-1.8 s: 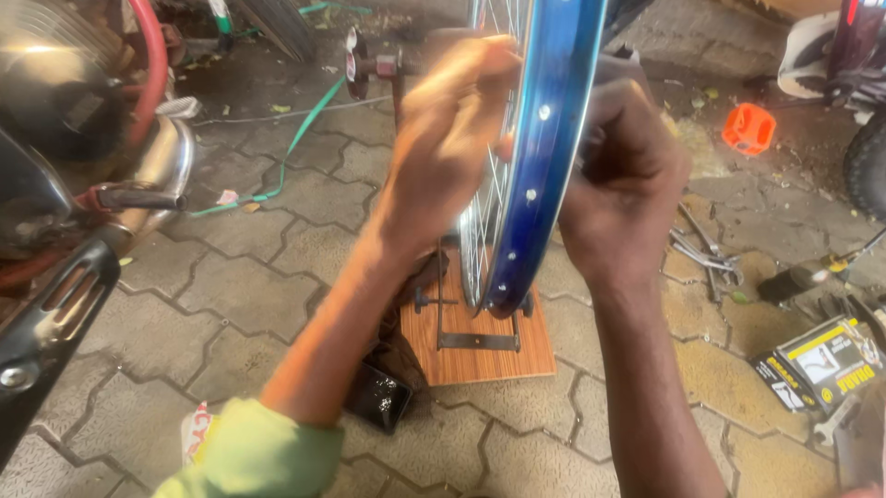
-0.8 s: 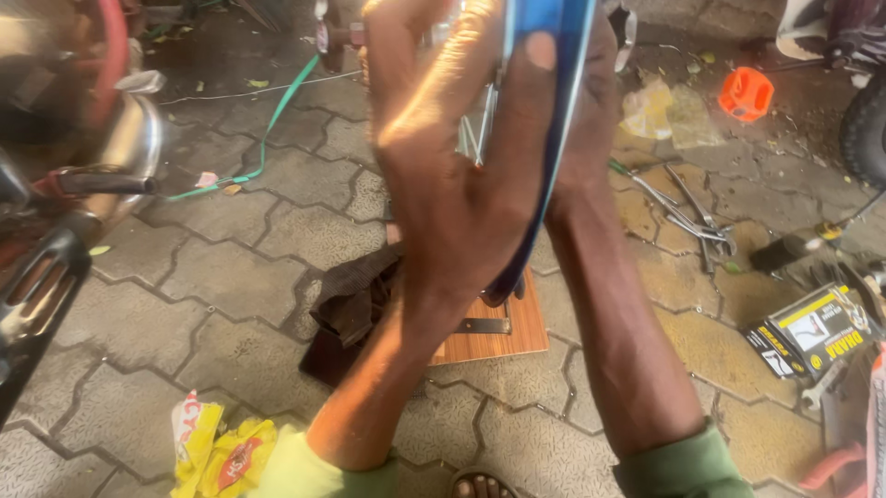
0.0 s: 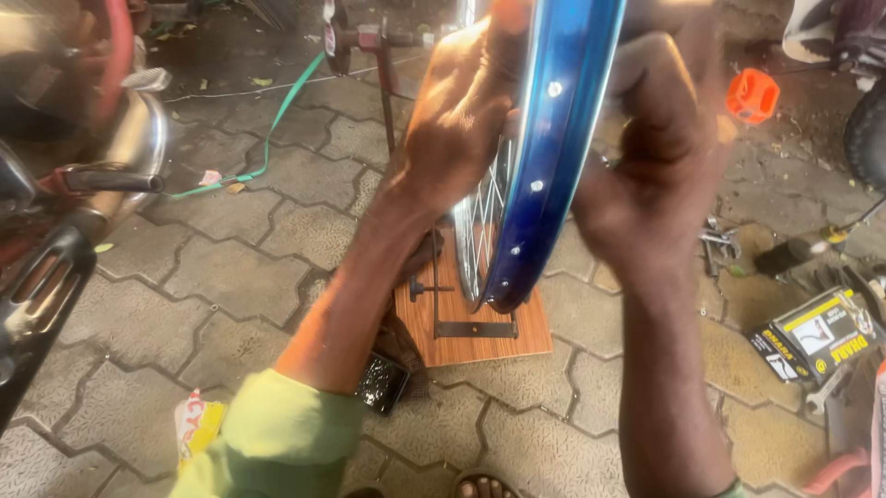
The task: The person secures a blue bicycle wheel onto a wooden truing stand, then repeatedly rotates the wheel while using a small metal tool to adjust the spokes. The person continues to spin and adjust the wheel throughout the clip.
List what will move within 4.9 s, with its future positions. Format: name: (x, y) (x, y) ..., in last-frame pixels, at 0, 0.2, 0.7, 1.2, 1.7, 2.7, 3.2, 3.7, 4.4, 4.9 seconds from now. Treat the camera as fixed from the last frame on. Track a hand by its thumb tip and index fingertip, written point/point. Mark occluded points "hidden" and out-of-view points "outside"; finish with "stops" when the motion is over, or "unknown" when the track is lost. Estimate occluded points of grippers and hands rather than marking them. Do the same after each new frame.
blue bicycle wheel: (537, 131) (525, 133) (547, 105) (588, 134) (554, 150) (524, 204) (522, 207) (520, 208) (503, 208) (490, 211)
small metal spoke wrench: hidden hidden hidden hidden hidden (608, 262) (580, 283) (574, 284) (567, 289) (565, 290)
left hand: (514, 67)/(525, 34) (463, 106)/(485, 77) (527, 157)/(498, 91) (572, 88)/(572, 33) (516, 78)/(558, 82) (449, 219)/(484, 221) (498, 270)/(490, 237) (533, 272)/(501, 241) (515, 263)/(488, 263) (500, 279)/(498, 271)
right hand: (541, 111)/(576, 128) (525, 94)/(568, 102) (524, 128)/(524, 120) (546, 93)/(556, 69) (553, 127)/(587, 139) (594, 271)/(603, 274) (574, 295)/(573, 296) (568, 293)/(566, 296) (559, 300)/(558, 304) (558, 300)/(556, 305)

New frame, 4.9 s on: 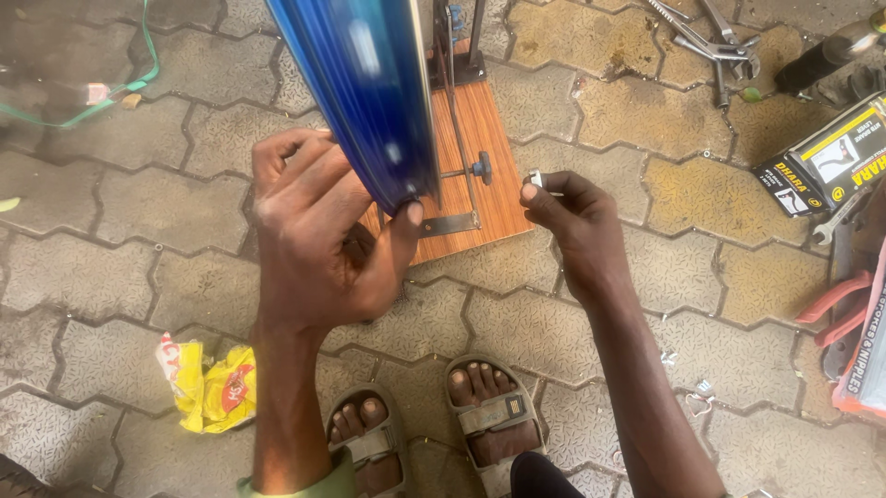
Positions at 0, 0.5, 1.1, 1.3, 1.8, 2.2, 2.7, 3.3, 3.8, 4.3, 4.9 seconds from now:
blue bicycle wheel: (371, 90) (364, 91) (367, 89) (365, 89) (363, 93) (356, 80) (343, 32) (335, 32) outside outside outside
small metal spoke wrench: (534, 178) (527, 181) (526, 184) (525, 185) (522, 188) (516, 189) (519, 189) (518, 179) hidden hidden hidden
left hand: (409, 202)/(409, 187) (388, 201)/(379, 192) (393, 198)/(394, 177) (399, 196)/(399, 186) (400, 200)/(389, 193) (399, 200)/(396, 182) (384, 176)/(385, 168) (388, 142)/(391, 156) (293, 135)/(327, 91) (312, 96)/outside (263, 54)/outside
right hand: (525, 195)/(526, 200) (520, 199)/(520, 205) (518, 201)/(517, 205) (517, 202)/(516, 207) (514, 205)/(514, 207) (508, 204)/(510, 208) (512, 202)/(512, 208) (512, 195)/(511, 197) (402, 114)/(389, 57) outside unknown

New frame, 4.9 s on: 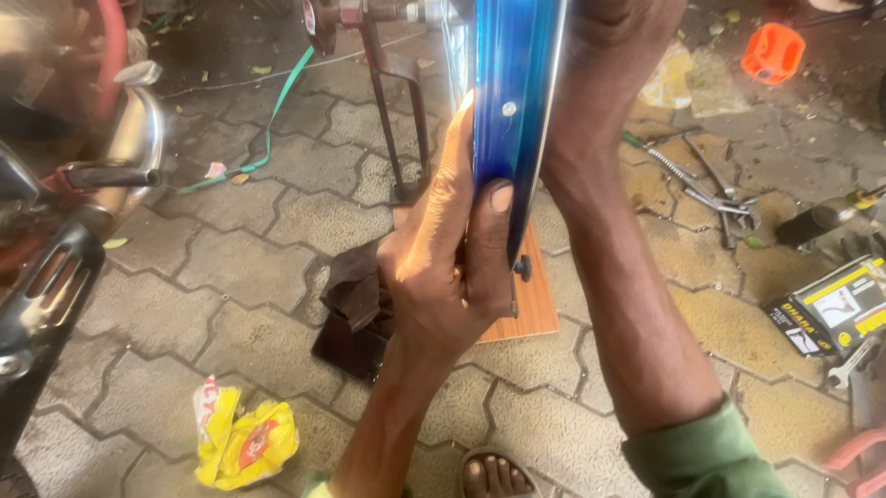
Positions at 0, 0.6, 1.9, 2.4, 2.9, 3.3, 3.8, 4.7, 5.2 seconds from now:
blue bicycle wheel: (505, 111) (500, 82) (485, 109) (480, 114) (478, 86) (477, 92) (478, 102) (475, 113) (477, 161)
left hand: (490, 183)/(464, 109) (474, 201)/(436, 125) (465, 184)/(446, 115) (470, 192)/(448, 120) (466, 187)/(441, 119) (464, 182)/(444, 117) (463, 192)/(449, 130) (463, 189)/(445, 126) (460, 234)/(472, 210)

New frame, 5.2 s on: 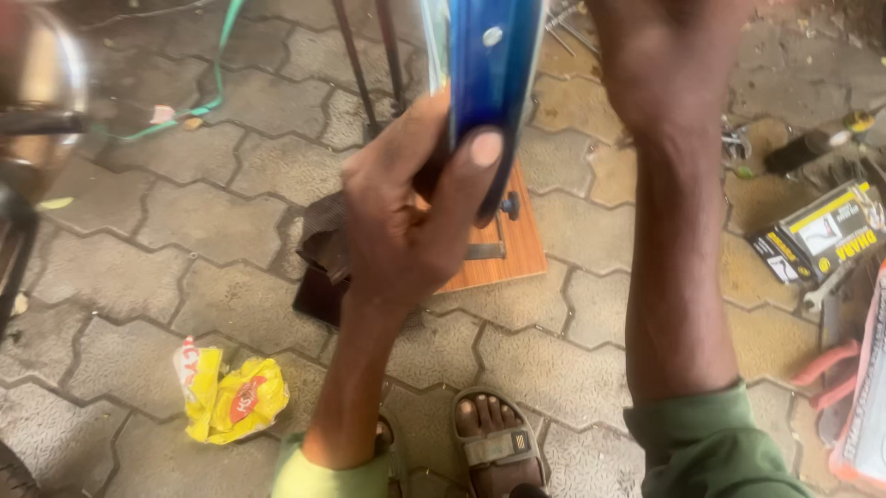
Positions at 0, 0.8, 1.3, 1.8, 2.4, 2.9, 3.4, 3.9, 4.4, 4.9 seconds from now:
blue bicycle wheel: (487, 76) (456, 123) (460, 127) (453, 134) (450, 134) (454, 135) (454, 129) (432, 112) (414, 85) (469, 32)
left hand: (470, 174)/(480, 144) (436, 229)/(427, 180) (493, 228)/(455, 188) (472, 220)/(454, 213) (458, 224)/(452, 214) (479, 226)/(461, 212) (478, 215)/(475, 200) (432, 203)/(448, 196) (428, 194)/(439, 232) (449, 216)/(467, 198)

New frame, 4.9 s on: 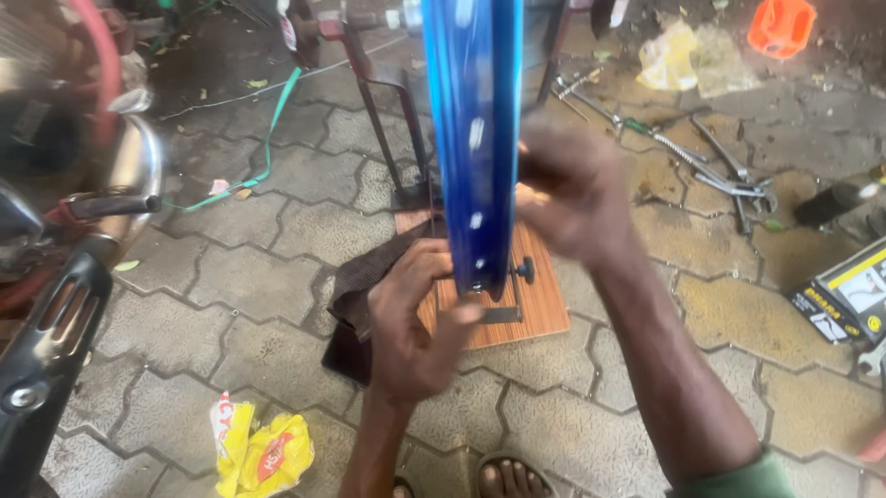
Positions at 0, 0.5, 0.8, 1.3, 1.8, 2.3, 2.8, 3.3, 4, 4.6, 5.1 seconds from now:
blue bicycle wheel: (475, 131) (471, 103) (465, 101) (470, 108) (472, 120) (468, 129) (465, 140) (464, 129) (462, 139) (456, 136) (461, 143)
left hand: (462, 286)/(480, 267) (468, 235)/(464, 213) (464, 235)/(468, 218) (465, 233)/(444, 201) (462, 247)/(456, 205) (452, 260)/(451, 219) (455, 261)/(456, 219) (454, 256)/(450, 206) (447, 261)/(456, 223) (448, 253)/(423, 201) (452, 263)/(454, 220)
right hand: (479, 173)/(467, 165) (403, 64)/outside (402, 43)/(467, 32) (498, 9)/(511, 18) (468, 36)/(445, 63) outside/(492, 25) (435, 88)/(466, 86) (470, 57)/(473, 68) (484, 28)/(499, 30) (490, 44)/(487, 67) (483, 56)/(484, 79)

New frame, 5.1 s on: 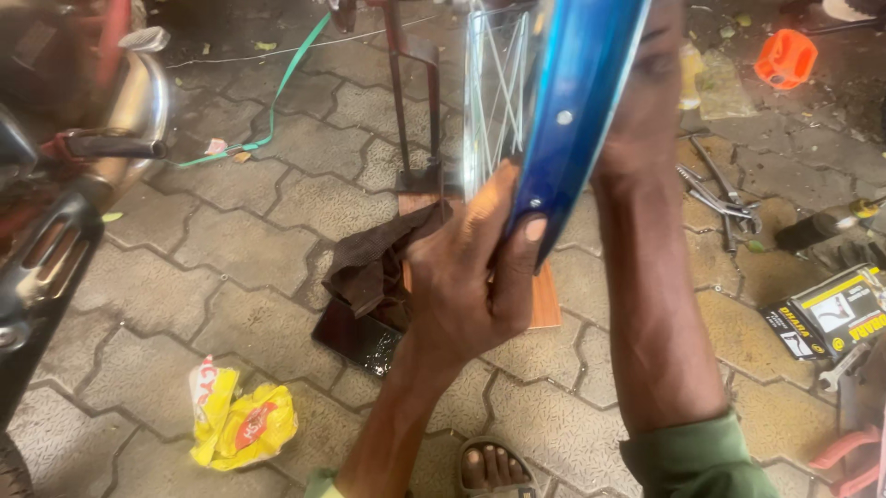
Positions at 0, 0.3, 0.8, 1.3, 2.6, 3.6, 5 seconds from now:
blue bicycle wheel: (547, 104) (545, 108) (557, 79) (553, 79) (540, 103) (551, 73) (546, 86)
left hand: (519, 226)/(521, 184) (516, 225)/(520, 186) (530, 211)/(530, 167) (529, 204)/(525, 156) (526, 210)/(521, 180) (523, 198)/(505, 128) (536, 209)/(500, 143)
right hand: (571, 21)/(569, 44) outside/(582, 4) outside/(591, 1) (547, 3)/(544, 8) (530, 12)/(549, 0) (552, 53)/(512, 23) (565, 74)/(609, 38)

